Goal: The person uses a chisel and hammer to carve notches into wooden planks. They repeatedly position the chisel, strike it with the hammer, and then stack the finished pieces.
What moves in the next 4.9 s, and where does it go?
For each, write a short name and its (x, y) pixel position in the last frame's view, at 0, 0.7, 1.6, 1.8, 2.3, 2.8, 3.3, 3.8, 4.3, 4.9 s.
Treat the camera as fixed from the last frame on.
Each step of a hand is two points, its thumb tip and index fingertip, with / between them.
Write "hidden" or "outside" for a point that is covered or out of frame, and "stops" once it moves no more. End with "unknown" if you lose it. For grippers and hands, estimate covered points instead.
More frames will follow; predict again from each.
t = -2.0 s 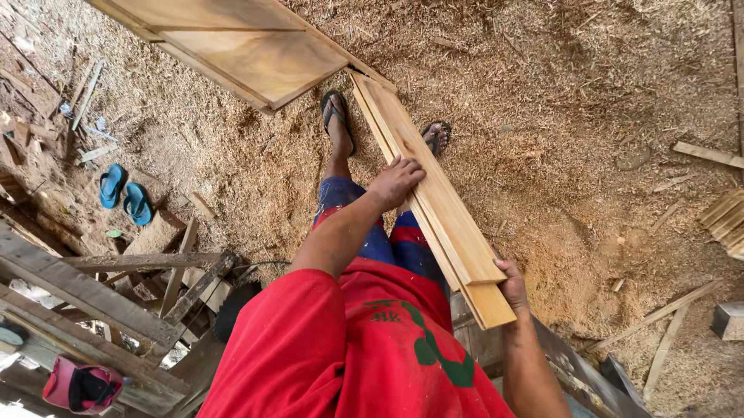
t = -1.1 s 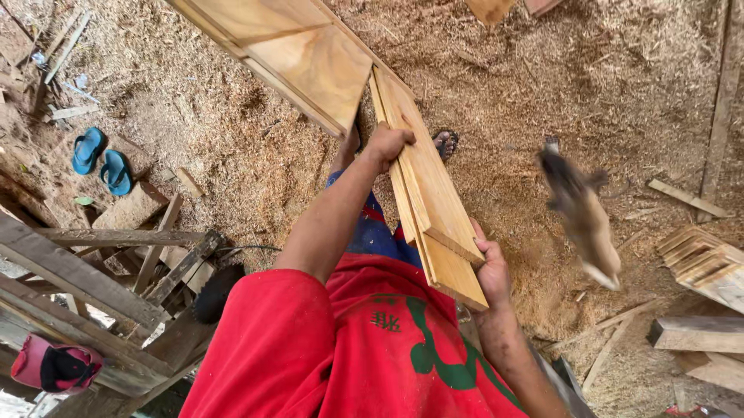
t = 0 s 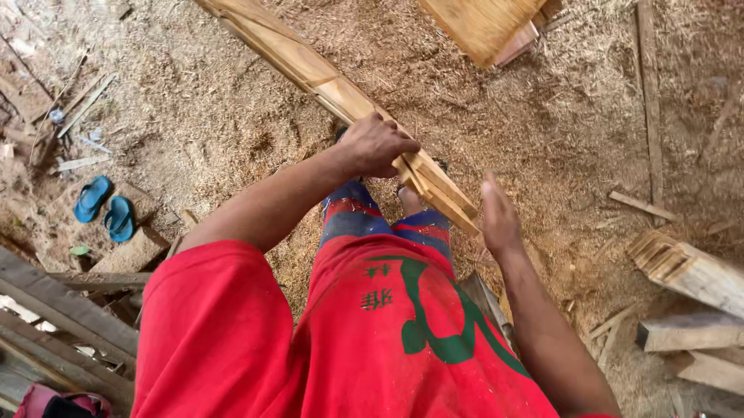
bundle of short angle-cut planks: (430, 183) (413, 149) (411, 143) (413, 138) (381, 161) stops
left hand: (397, 171)/(410, 156) (393, 146)/(405, 133) (336, 156)/(344, 114) (297, 208)/(279, 188) (201, 161)/(205, 157) (102, 67)/(105, 59) outside/(5, 117) outside outside unknown
right hand: (477, 187)/(481, 179) (417, 168)/(430, 154) (440, 128)/(445, 103) (477, 86)/(473, 90) (622, 124)/(602, 105) outside outside outside outside unknown

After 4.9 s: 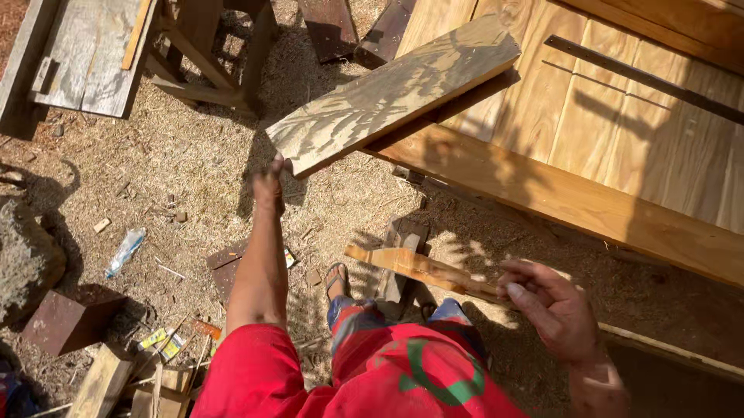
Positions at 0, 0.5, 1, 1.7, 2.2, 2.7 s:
thick wooden board: (395, 95) (432, 132) (483, 169) outside outside outside
left hand: (286, 145)/(266, 154) (342, 203)/(365, 197) (511, 184)/(522, 162) outside outside outside
right hand: (511, 292)/(502, 266) (418, 163)/(414, 168) (543, 293)/(578, 231) outside outside outside

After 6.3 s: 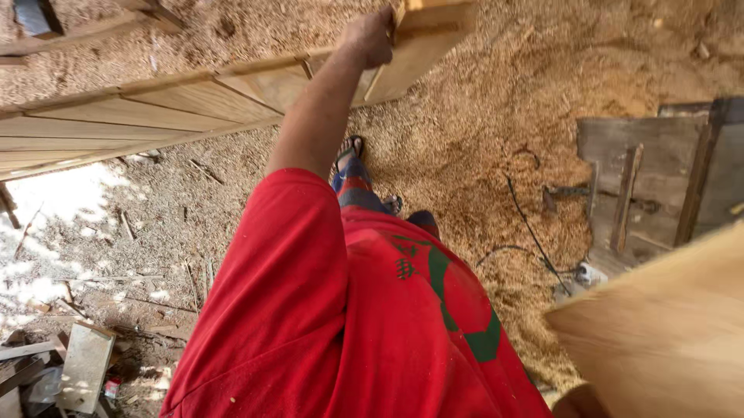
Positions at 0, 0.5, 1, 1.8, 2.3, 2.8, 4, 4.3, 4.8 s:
bundle of short angle-cut planks: (418, 44) (408, 56) (403, 51) (398, 44) stops
thick wooden board: hidden (503, 126) (518, 185) (592, 112) (596, 130) (472, 127) (531, 97) (649, 79) (549, 124)
left hand: (383, 50)/(392, 25) (386, 39)/(403, 22) (388, 51)/outside (576, 142)/(581, 157) (583, 154)/(567, 154) (471, 159)/(460, 159) (488, 137)/(515, 142) (570, 111)/(589, 119) (505, 155)/(504, 159)

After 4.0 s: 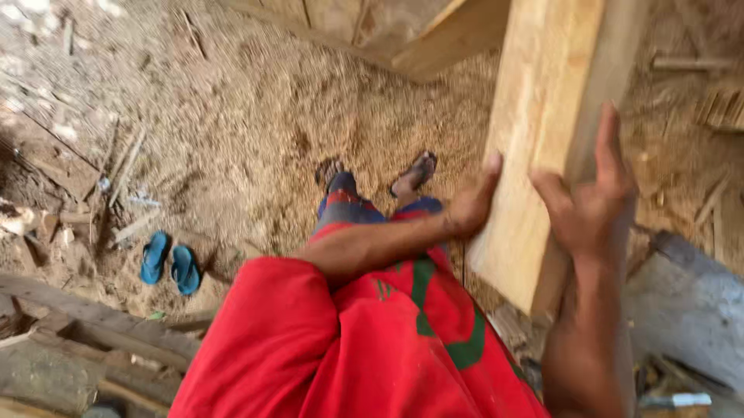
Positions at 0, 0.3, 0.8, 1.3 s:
thick wooden board: (558, 139) (674, 168) (553, 175) (597, 282)
left hand: (497, 158)/(511, 178) (589, 165)/(590, 187) (498, 184)/(491, 190) (540, 277)/(502, 265)
right hand: (536, 175)/(613, 116) (634, 238)/outside (543, 201)/(607, 156) (565, 309)/(600, 313)

